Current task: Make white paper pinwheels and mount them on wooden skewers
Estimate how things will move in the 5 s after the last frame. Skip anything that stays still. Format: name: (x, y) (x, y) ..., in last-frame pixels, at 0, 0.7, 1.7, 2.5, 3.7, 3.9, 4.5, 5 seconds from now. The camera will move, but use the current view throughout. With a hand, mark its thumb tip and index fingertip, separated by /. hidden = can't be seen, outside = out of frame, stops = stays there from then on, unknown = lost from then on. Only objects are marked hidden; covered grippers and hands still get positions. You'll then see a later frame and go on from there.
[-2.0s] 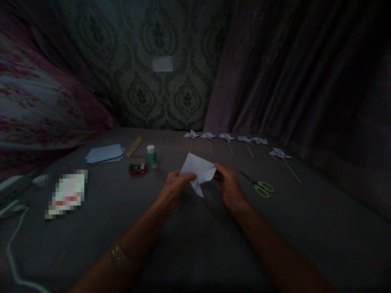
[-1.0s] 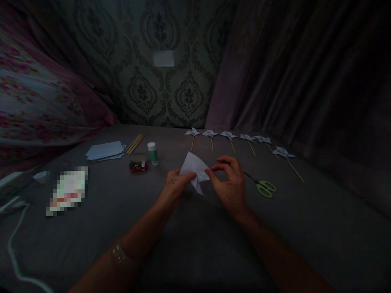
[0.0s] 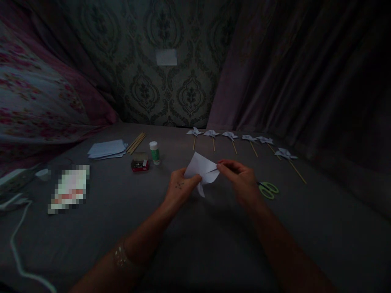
right hand: (217, 165)/(219, 167) (217, 167)/(218, 166) (217, 167)/(220, 158) (215, 167)/(216, 168) (208, 177)/(204, 176) (208, 177)/(204, 176) (211, 181)/(203, 176) (209, 176)/(206, 177)

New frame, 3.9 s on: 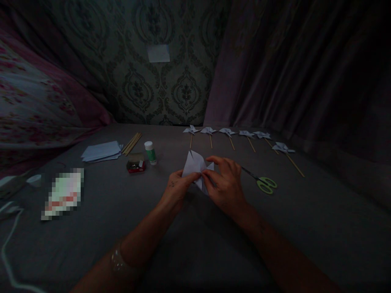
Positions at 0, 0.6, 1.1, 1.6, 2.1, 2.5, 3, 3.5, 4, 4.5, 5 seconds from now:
white paper pinwheel: (197, 170) (196, 169) (198, 170) (199, 169) (200, 175) (202, 179) (202, 182) (203, 169) (200, 171) (203, 174) (203, 175)
left hand: (202, 174)/(201, 173) (201, 174)/(201, 173) (204, 175)/(203, 174) (203, 176)/(203, 176) (200, 177)/(199, 176) (201, 183)/(202, 183) (202, 184)/(200, 181) unknown
right hand: (205, 175)/(201, 174) (208, 179)/(200, 175) (206, 174)/(203, 175) (206, 174)/(204, 175) (216, 166)/(213, 164) (205, 181)/(204, 183) (205, 185)/(201, 182) (205, 173)/(202, 169) (202, 176)/(199, 172) (211, 164)/(213, 164) (213, 166)/(217, 160)

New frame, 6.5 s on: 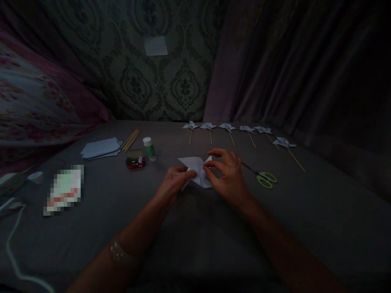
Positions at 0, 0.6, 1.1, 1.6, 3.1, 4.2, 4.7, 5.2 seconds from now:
right hand: (205, 168)/(204, 169) (201, 174)/(199, 173) (202, 173)/(198, 172) (203, 172)/(197, 172) (207, 175)/(195, 171) (203, 169)/(203, 169) stops

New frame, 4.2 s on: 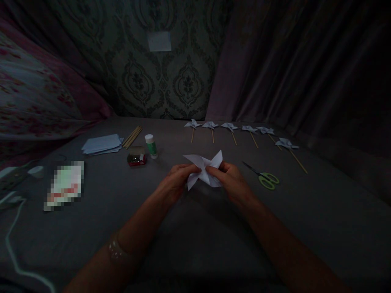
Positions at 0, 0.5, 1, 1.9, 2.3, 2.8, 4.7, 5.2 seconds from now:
white paper pinwheel: (203, 170) (204, 169) (204, 169) (205, 172) (206, 173) (176, 152) (105, 153) (103, 152)
left hand: (202, 170)/(201, 170) (204, 170)/(205, 170) (203, 171)/(204, 170) (204, 174)/(205, 172) (206, 175)/(206, 174) (174, 155)/(172, 154) (106, 154)/(100, 155) (105, 154)/(100, 156)
right hand: (205, 168)/(205, 168) (206, 167)/(205, 166) (204, 167)/(204, 167) (209, 163)/(207, 166) (206, 165)/(207, 166) (214, 157)/(207, 169) (134, 160)/(134, 163) (131, 160)/(134, 162)

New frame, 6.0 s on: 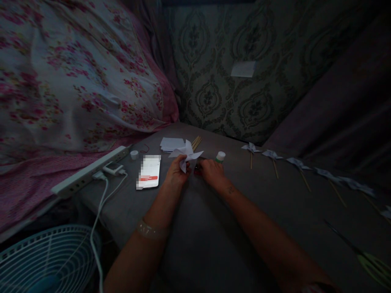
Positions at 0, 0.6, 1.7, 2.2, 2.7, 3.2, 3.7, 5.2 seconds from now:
white paper pinwheel: (188, 155) (188, 155) (189, 156) (189, 156) (190, 156) (191, 154) (214, 156) (277, 195)
left hand: (187, 157)/(184, 157) (189, 157)/(185, 158) (189, 158)/(185, 157) (190, 158)/(187, 157) (190, 158)/(187, 157) (192, 156)/(187, 154) (213, 159)/(210, 158) (275, 197)/(270, 195)
right hand: (201, 166)/(199, 168) (200, 167)/(198, 168) (206, 170)/(205, 171) (209, 180)/(206, 180) (204, 169)/(203, 170) (219, 196)/(213, 194) (220, 199)/(214, 196) (284, 217)/(280, 217)

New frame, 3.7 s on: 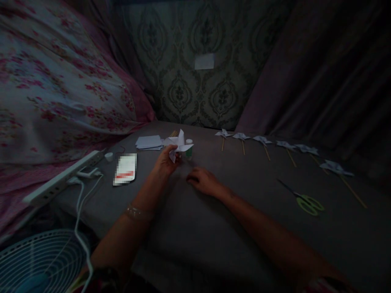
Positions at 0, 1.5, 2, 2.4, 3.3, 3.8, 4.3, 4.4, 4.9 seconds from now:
white paper pinwheel: (179, 145) (230, 166) (231, 166) (231, 166) (227, 165) (227, 165) (230, 167) (231, 168) (233, 169)
small metal pin: hidden hidden hidden hidden (248, 177) (248, 177) (252, 174) (253, 171) (238, 172)
left hand: (179, 148)/(176, 147) (229, 168)/(225, 168) (231, 167)/(230, 169) (231, 167)/(230, 169) (228, 165)/(223, 166) (228, 166)/(223, 167) (230, 168)/(228, 170) (231, 169)/(229, 171) (234, 170)/(234, 173)
right hand: (191, 181)/(187, 180) (244, 185)/(242, 185) (246, 182)/(244, 182) (247, 184)/(243, 183) (252, 177)/(250, 176) (252, 178)/(249, 177) (253, 175)/(253, 175) (253, 172)/(253, 172) (240, 171)/(239, 172)

